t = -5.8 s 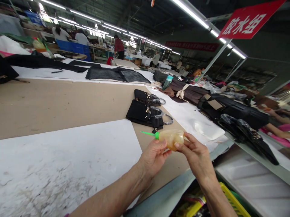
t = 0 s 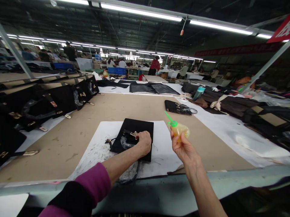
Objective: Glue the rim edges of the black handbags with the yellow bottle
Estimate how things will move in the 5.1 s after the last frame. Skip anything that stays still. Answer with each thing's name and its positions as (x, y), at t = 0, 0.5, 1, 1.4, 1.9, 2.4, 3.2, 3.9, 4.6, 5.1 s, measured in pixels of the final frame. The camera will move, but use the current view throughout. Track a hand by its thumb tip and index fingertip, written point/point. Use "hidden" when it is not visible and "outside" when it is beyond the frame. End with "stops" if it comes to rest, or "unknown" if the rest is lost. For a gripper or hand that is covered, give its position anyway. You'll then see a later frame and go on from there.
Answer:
yellow glue bottle with green nozzle: (180, 131) (188, 120) (160, 104) (143, 96) (128, 95) (127, 99) (130, 102) (131, 102) (166, 109) (166, 109)
black handbag with plastic-wrapped handles: (134, 140) (129, 128) (115, 137) (113, 136) (108, 132) (108, 137) (115, 134) (116, 137) (100, 136) (107, 143)
left hand: (146, 143)/(146, 133) (110, 98)/(112, 98) (103, 117)/(107, 117) (99, 117)/(104, 116) (115, 124)/(113, 127) (58, 136)/(60, 135) (114, 126)/(104, 117) (109, 119)/(112, 119) (107, 110)/(112, 112) (120, 110)/(122, 113)
right hand: (179, 133)/(177, 127) (188, 122)/(182, 116) (158, 105)/(157, 101) (140, 97)/(144, 95) (126, 95)/(129, 92) (123, 98)/(129, 96) (125, 101)/(132, 98) (127, 101)/(133, 99) (161, 110)/(166, 103) (163, 111)/(169, 102)

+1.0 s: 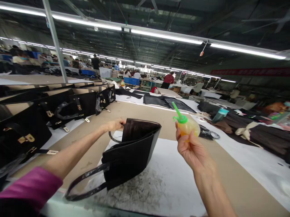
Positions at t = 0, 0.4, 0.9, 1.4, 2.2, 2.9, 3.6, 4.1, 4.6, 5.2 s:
yellow glue bottle with green nozzle: (188, 127) (169, 116) (153, 112) (153, 116) (157, 120) (157, 121) (198, 136) (198, 136) (198, 132) (195, 138)
black handbag with plastic-wrapped handles: (132, 154) (130, 152) (129, 148) (125, 152) (131, 149) (132, 153) (122, 152) (126, 160) (130, 159) (131, 159)
left hand: (123, 129)/(127, 130) (119, 129)/(123, 128) (137, 140)/(135, 143) (82, 142)/(83, 141) (132, 140)/(122, 128) (127, 132)/(129, 131) (132, 124)/(135, 127) (142, 125)/(143, 128) (147, 129)/(146, 131) (149, 130)/(147, 133)
right hand: (186, 128)/(184, 123) (166, 116)/(169, 115) (151, 111)/(154, 109) (151, 116)/(154, 113) (154, 120)/(157, 116) (155, 120)/(158, 117) (195, 138)/(196, 129) (195, 138)/(199, 128) (195, 134)/(202, 125) (193, 142)/(200, 130)

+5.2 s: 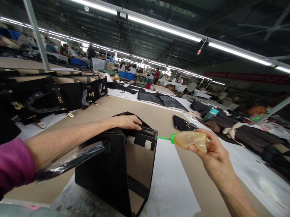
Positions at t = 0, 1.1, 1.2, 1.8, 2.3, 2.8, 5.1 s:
yellow glue bottle with green nozzle: (191, 141) (194, 151) (194, 153) (192, 160) (188, 177) (180, 193) (152, 172)
black handbag with plastic-wrapped handles: (117, 164) (121, 166) (121, 167) (123, 166) (124, 166) (127, 168) (87, 189)
left hand: (140, 130)/(138, 132) (143, 133)/(141, 136) (144, 134)/(141, 136) (145, 135)/(143, 138) (146, 137)/(145, 140) (148, 143)/(149, 145) (101, 163)/(115, 154)
right hand: (189, 146)/(197, 132) (191, 157)/(198, 142) (191, 159)/(198, 143) (190, 164)/(196, 151) (186, 181)/(190, 168) (181, 198)/(180, 182) (151, 174)/(156, 164)

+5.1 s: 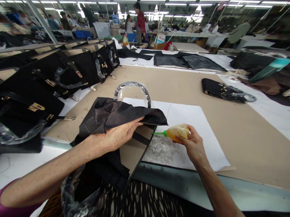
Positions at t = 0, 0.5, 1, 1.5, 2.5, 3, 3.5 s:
yellow glue bottle with green nozzle: (178, 133) (178, 138) (175, 143) (173, 149) (171, 178) (177, 175) (178, 176)
right hand: (177, 134)/(182, 127) (177, 139)/(181, 132) (175, 143)/(179, 136) (171, 150)/(175, 141) (168, 184)/(172, 162) (175, 175)/(175, 162) (175, 176)/(177, 162)

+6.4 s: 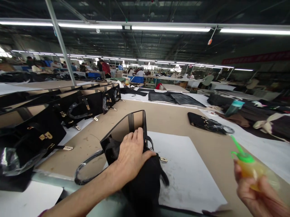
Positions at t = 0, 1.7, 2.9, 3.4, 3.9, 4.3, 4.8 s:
yellow glue bottle with green nozzle: hidden (178, 109) (175, 117) (227, 133) (205, 135) (197, 129) (193, 130)
black handbag with plastic-wrapped handles: (134, 158) hidden (150, 147) (134, 153) (130, 164) (132, 163) (131, 162)

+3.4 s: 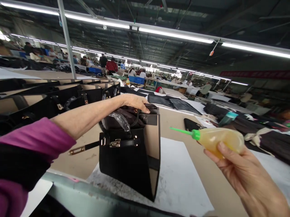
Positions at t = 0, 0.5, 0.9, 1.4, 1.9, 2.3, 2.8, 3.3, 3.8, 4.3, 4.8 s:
yellow glue bottle with green nozzle: (221, 142) (200, 142) (193, 135) (190, 136) (190, 142) (189, 144) (187, 146) (184, 158) (178, 172) (172, 184) (177, 177)
black handbag with plastic-wrapped handles: (130, 154) (125, 164) (126, 164) (126, 162) (126, 164) (127, 164) (127, 164) (127, 162) (127, 161) (128, 161) (130, 148)
left hand: (147, 114)/(147, 115) (150, 134)/(150, 135) (150, 135)/(151, 135) (150, 136)/(151, 136) (151, 137)/(151, 137) (151, 137)/(151, 137) (151, 138)/(151, 138) (152, 138)/(151, 138) (151, 139)/(151, 139) (152, 141)/(153, 141) (151, 130)/(150, 130)
right hand: (213, 143)/(215, 133) (197, 145)/(204, 134) (189, 138)/(197, 127) (187, 137)/(194, 129) (191, 142)/(193, 136) (189, 145)/(192, 138) (185, 149)/(192, 140) (182, 161)/(188, 152) (178, 174)/(181, 166) (172, 186)/(175, 175) (177, 176)/(178, 168)

